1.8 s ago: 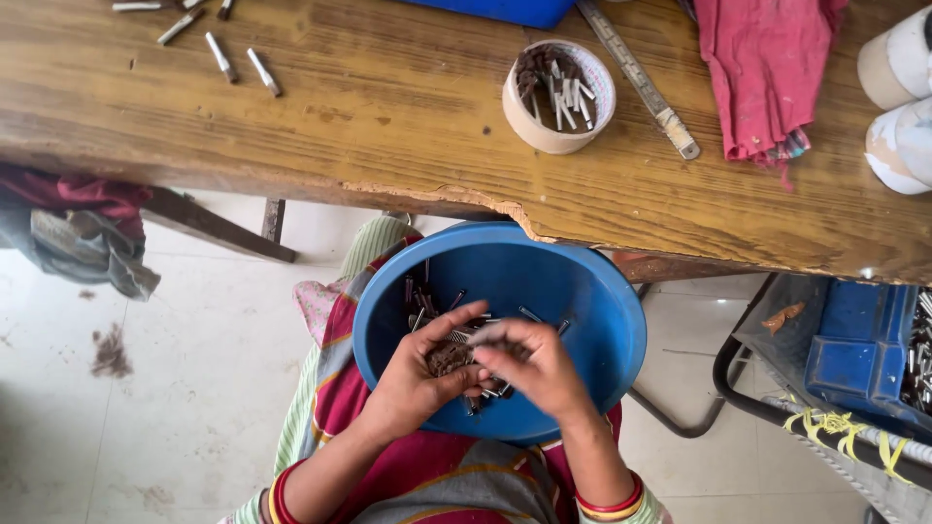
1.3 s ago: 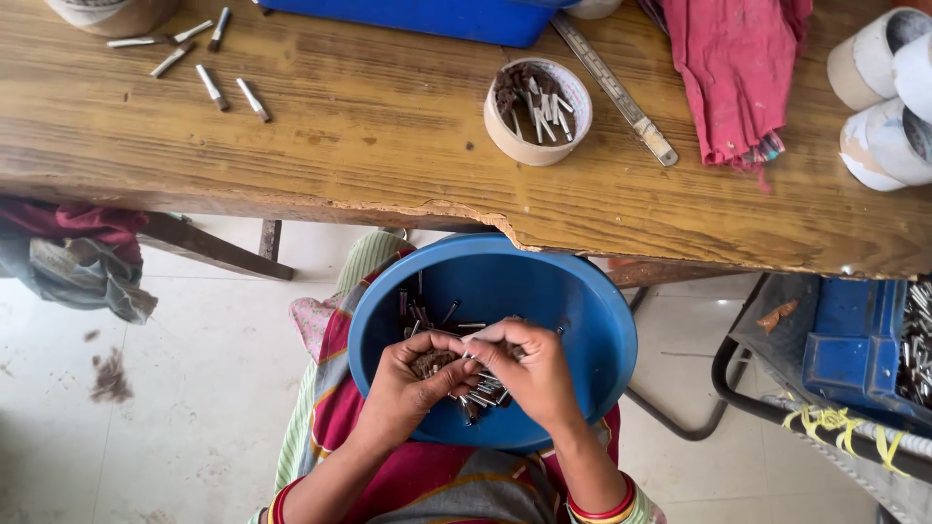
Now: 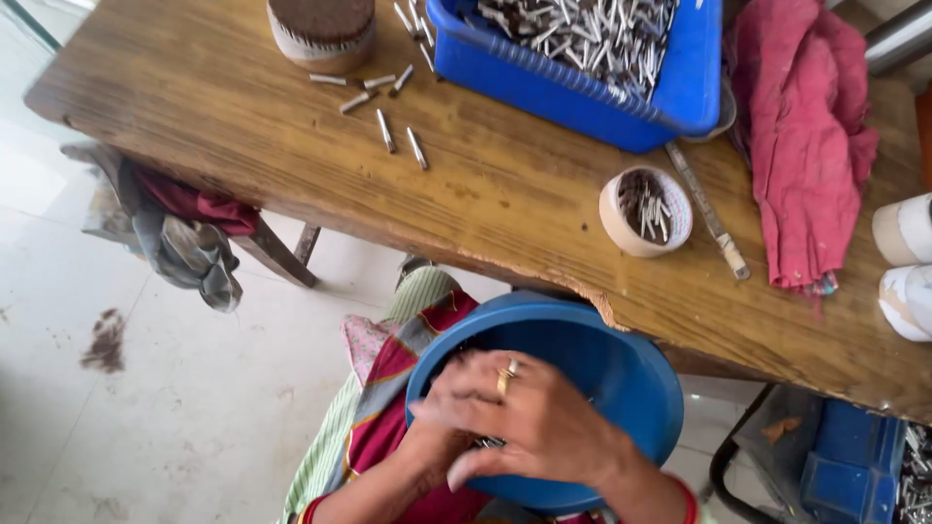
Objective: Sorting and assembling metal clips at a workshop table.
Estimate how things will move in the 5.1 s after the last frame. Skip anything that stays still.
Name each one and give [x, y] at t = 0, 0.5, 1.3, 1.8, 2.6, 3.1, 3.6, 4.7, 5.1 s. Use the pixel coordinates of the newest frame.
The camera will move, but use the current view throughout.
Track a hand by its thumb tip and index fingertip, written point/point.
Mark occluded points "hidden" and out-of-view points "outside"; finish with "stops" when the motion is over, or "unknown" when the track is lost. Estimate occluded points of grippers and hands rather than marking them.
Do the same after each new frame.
handful of metal clips with brown bristles: [481, 440] [515, 432] [490, 426] [499, 418] [499, 421] [494, 415] [493, 409] [480, 400] [492, 396]
left hand: [486, 377]/[487, 365] [522, 422]/[526, 380] [530, 444]/[519, 362] [528, 438]/[523, 366] [530, 440]/[530, 367] [523, 425]/[525, 368] [526, 430]/[526, 365] [503, 398]/[509, 368] [512, 410]/[512, 347]
right hand: [450, 467]/[437, 426] [494, 468]/[506, 392] [542, 434]/[519, 423] [574, 397]/[558, 422] [527, 420]/[519, 415] [527, 413]/[522, 408] [530, 411]/[524, 411] [746, 156]/[748, 162] [537, 407]/[514, 393]

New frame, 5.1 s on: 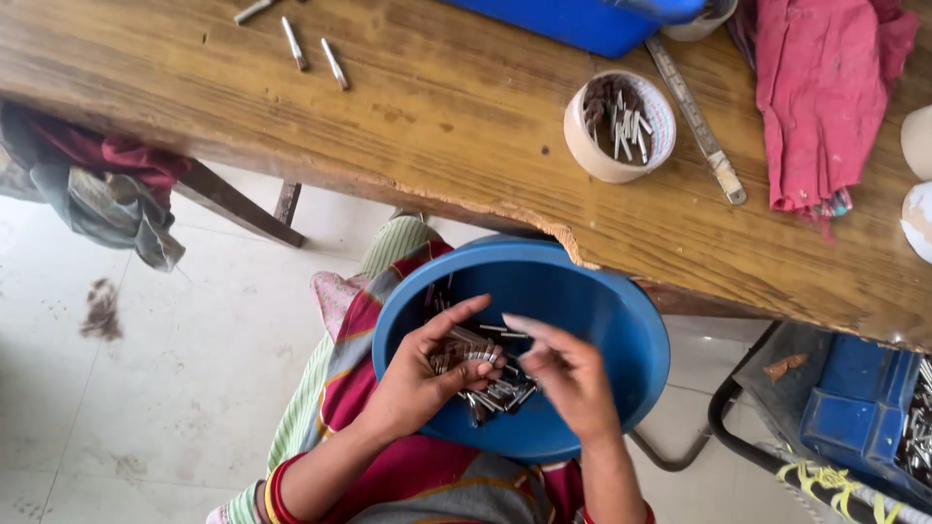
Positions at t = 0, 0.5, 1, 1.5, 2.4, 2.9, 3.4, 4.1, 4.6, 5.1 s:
handful of metal clips with brown bristles: [462, 355] [466, 361] [469, 364] [460, 353] [463, 364] [467, 365] [458, 355] [443, 351] [452, 375] [473, 372]
green-handled scissors: hidden hidden hidden hidden hidden hidden hidden [543, 371] [527, 391] hidden
left hand: [483, 369]/[483, 302] [488, 376]/[485, 305] [493, 381]/[494, 307] [477, 353]/[478, 319] [493, 380]/[494, 315] [493, 380]/[499, 319] [480, 371]/[494, 335] [466, 355]/[479, 334] [474, 397]/[500, 327] [497, 387]/[505, 317]
right hand: [511, 364]/[488, 350] [550, 327]/[539, 339] [533, 330]/[526, 331] [533, 328]/[520, 339] [517, 352]/[506, 352] [524, 351]/[518, 350] [540, 348]/[534, 363] [564, 402]/[569, 356] [552, 434]/[532, 373] [511, 370]/[504, 362]

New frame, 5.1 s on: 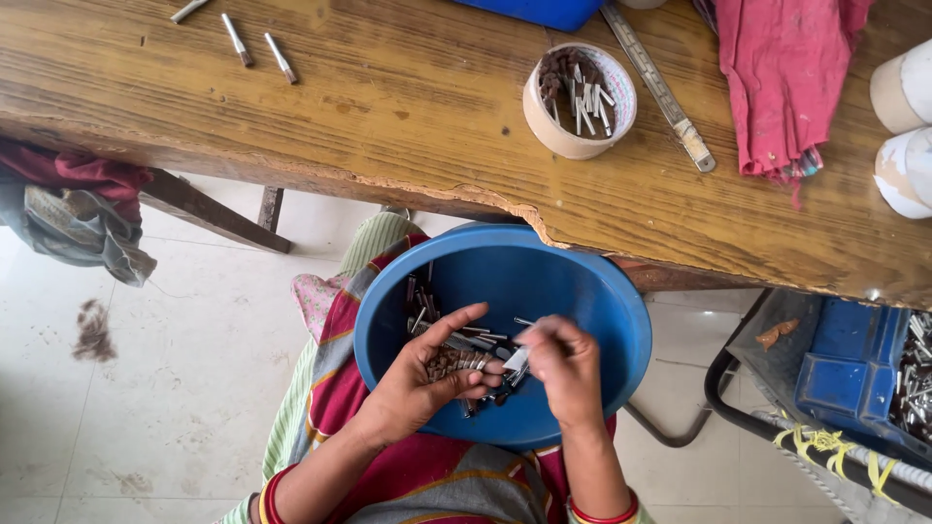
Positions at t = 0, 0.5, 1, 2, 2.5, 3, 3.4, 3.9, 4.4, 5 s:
handful of metal clips with brown bristles: [456, 364] [453, 361] [441, 347] [455, 362] [451, 361] [430, 350] [436, 365] [463, 366] stops
left hand: [480, 378]/[486, 307] [479, 374]/[481, 304] [484, 380]/[492, 313] [478, 375]/[480, 301] [475, 378]/[480, 303] [432, 332]/[433, 306] [454, 362]/[463, 311] [484, 377]/[484, 310] [485, 377]/[486, 308] [488, 390]/[492, 314]
right hand: [497, 359]/[490, 352] [494, 349]/[490, 350] [488, 347]/[483, 351] [515, 332]/[504, 339] [494, 328]/[485, 335] outside [434, 414]/[415, 353] [533, 329]/[520, 336] [512, 350]/[504, 350] [519, 328]/[507, 347]

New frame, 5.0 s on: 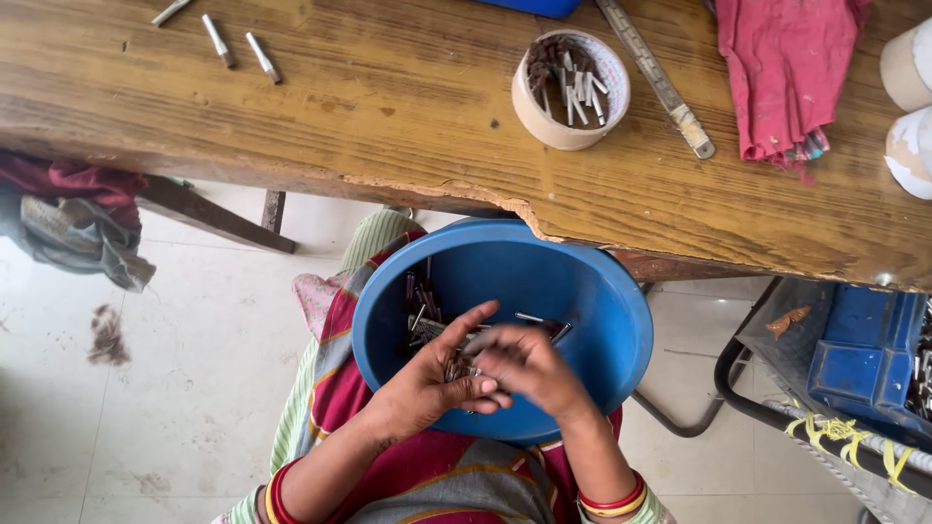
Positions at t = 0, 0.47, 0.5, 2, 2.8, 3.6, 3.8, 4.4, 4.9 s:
handful of metal clips with brown bristles: [460, 367] [456, 355] [457, 356] [459, 354] [456, 354] hidden hidden hidden [497, 92]
beige tape roll: [569, 89] [569, 89] [569, 89] [569, 89] [569, 89] [565, 112] [562, 128] [572, 149] [577, 152]
left hand: [487, 384]/[491, 308] [471, 361]/[476, 321] [474, 363]/[478, 320] [473, 364]/[481, 317] [472, 374]/[468, 291] [453, 140]/[455, 75] [518, 50]/[525, 12] [525, 57]/outside [518, 79]/[530, 32]
right hand: [518, 321]/[506, 340] [510, 336]/[492, 351] [505, 344]/[485, 354] [500, 334]/[493, 342] [484, 340]/[483, 345] [581, 99]/[594, 68] [552, 138]/[552, 55] [562, 119]/[549, 93] [548, 99]/[563, 34]

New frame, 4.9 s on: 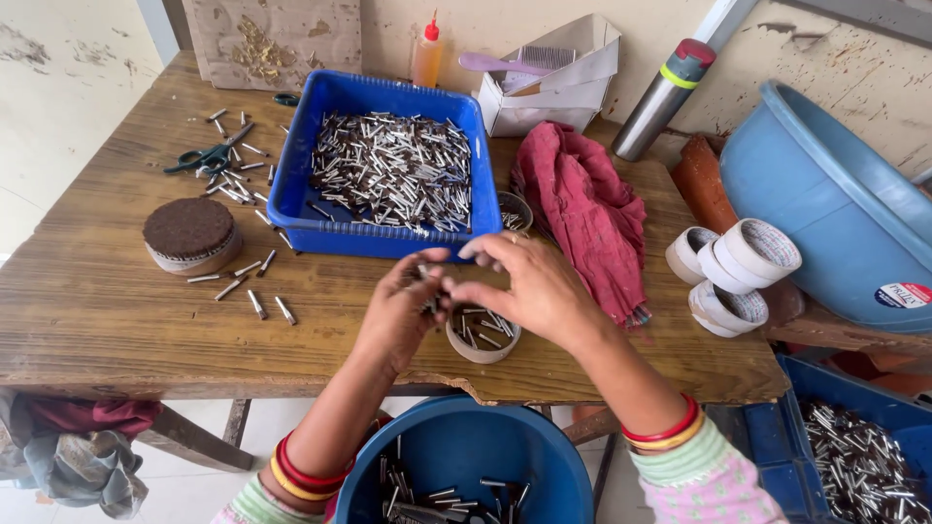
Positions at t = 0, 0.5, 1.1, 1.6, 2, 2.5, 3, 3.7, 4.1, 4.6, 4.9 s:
handful of metal clips with brown bristles: [433, 298] [399, 303] [416, 303] [439, 292] [419, 295] [409, 288] [425, 297] [426, 281] [412, 398] outside outside
beige tape roll: [482, 329] [562, 286] [683, 315] stops
small batch of silver metal clips: [482, 327] [482, 327] [471, 304] [468, 303] hidden hidden hidden hidden hidden hidden hidden
left hand: [444, 290]/[448, 263] [388, 277]/[400, 268] [398, 276]/[407, 264] [406, 268]/[432, 260] [395, 271]/[414, 264] [380, 264]/[404, 253] [399, 274]/[421, 264] [399, 260]/[416, 253] [379, 361]/[398, 356] [441, 496]/[461, 489] outside/[469, 511]
right hand: [457, 302]/[459, 267] [514, 312]/[533, 254] [484, 309]/[495, 282] [464, 266]/[485, 269] [491, 316]/[516, 300] [459, 319]/[475, 295] [470, 283]/[478, 285] [613, 334]/[616, 317] [479, 356]/[466, 346] outside/[427, 489] outside/[445, 478]

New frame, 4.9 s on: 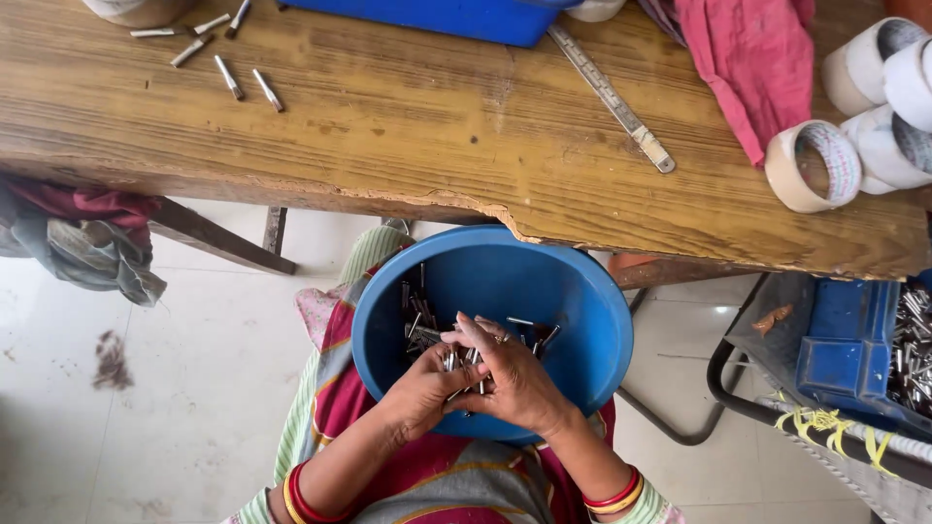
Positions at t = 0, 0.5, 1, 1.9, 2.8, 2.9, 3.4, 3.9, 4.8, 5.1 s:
handful of metal clips with brown bristles: [463, 364] [456, 347] [434, 320] [456, 361] [432, 349] [431, 343] [423, 363] [441, 354] [431, 356] [438, 348]
left hand: [484, 369]/[485, 341] [460, 321]/[478, 311] [424, 298]/[425, 283] [449, 327]/[467, 318] [417, 308]/[447, 307] [413, 310]/[436, 310] [408, 328]/[430, 325] [463, 360]/[465, 312] [466, 368]/[454, 297] [462, 370]/[455, 290]
right hand: [445, 412]/[462, 314] [481, 327]/[464, 308] [454, 337]/[460, 328] [438, 382]/[453, 297] [444, 333]/[442, 322] [454, 319]/[451, 306] [472, 323]/[467, 314] [429, 399]/[424, 330] [497, 384]/[448, 361] [493, 355]/[460, 355]

